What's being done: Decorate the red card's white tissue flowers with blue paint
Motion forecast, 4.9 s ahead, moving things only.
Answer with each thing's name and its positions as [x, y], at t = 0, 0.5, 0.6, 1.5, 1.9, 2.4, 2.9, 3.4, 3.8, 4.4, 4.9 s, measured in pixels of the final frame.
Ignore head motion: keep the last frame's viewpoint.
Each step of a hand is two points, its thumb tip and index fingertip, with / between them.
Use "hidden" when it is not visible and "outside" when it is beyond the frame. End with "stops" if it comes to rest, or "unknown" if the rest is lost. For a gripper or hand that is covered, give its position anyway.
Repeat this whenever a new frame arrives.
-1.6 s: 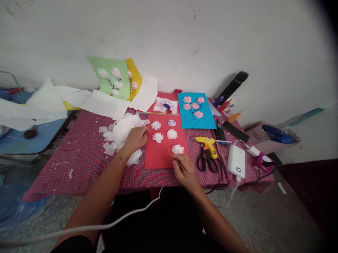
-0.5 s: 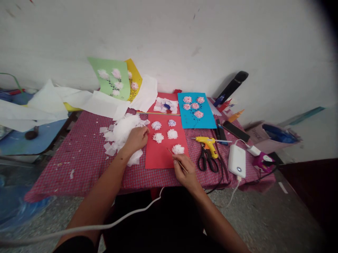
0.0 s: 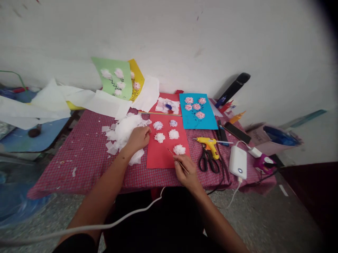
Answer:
small wooden paintbrush: [177, 160] [177, 160] [177, 160] [185, 164] [194, 167] [195, 168] [196, 169] [199, 168] [198, 165] [184, 142] [184, 123]
left hand: [147, 134]/[150, 134] [146, 134]/[149, 133] [147, 133]/[151, 132] [146, 129]/[150, 123] [147, 125]/[149, 124] [135, 133]/[140, 133] [140, 148]/[146, 141] [157, 173]/[160, 169] [180, 179]/[173, 178] [187, 187]/[180, 182] [187, 185]/[180, 180]
right hand: [177, 162]/[173, 159] [177, 163]/[173, 160] [177, 163]/[173, 160] [183, 165]/[180, 160] [193, 167]/[190, 164] [193, 168]/[190, 164] [193, 168]/[190, 164] [194, 166]/[192, 160] [193, 166]/[192, 159] [184, 150]/[180, 146] [180, 128]/[179, 123]

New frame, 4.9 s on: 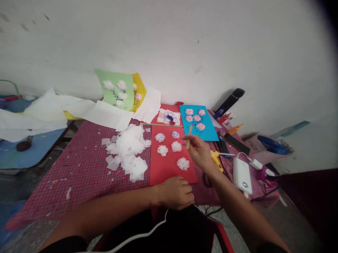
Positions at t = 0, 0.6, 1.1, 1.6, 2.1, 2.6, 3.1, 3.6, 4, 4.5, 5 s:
small wooden paintbrush: [189, 137] [179, 116] [179, 116] [180, 116] [182, 118] [175, 148] [174, 148] [175, 147] [174, 147] [172, 150] [172, 151]
right hand: [186, 142]/[183, 137] [180, 114]/[179, 116] [180, 113]/[179, 116] [186, 112]/[187, 115] [190, 115]/[190, 117] [178, 151]/[174, 148] [175, 149]/[173, 147] [174, 149]/[171, 147] [172, 148]/[169, 147] [170, 151]/[166, 151] [171, 153]/[167, 153]

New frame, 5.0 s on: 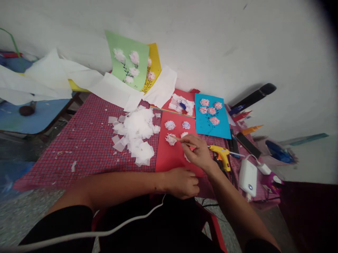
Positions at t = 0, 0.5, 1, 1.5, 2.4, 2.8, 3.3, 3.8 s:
small wooden paintbrush: [184, 142] [185, 142] [181, 144] [180, 146] [181, 148] [187, 145] [200, 131] [192, 106]
right hand: [183, 144]/[179, 143] [184, 145]/[180, 144] [181, 148]/[175, 146] [181, 149]/[174, 147] [184, 153]/[177, 149] [189, 150]/[184, 146] [199, 132]/[195, 130] [192, 108]/[190, 107]

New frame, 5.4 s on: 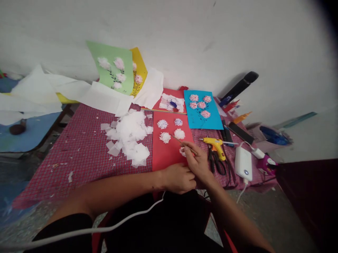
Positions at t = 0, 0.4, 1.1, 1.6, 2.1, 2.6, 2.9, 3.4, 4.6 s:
small wooden paintbrush: [184, 145] [183, 148] [179, 148] [177, 148] [175, 147] [172, 150] [175, 148] [175, 149] [184, 139]
left hand: [193, 186]/[189, 183] [196, 203]/[188, 195] [194, 200]/[188, 195] stops
right hand: [186, 149]/[182, 144] [183, 150]/[179, 145] [182, 152]/[176, 147] [178, 152]/[172, 146] [179, 153]/[173, 148] [178, 156]/[170, 151] [177, 152]/[172, 147] [176, 152]/[170, 148] [189, 138]/[189, 138]

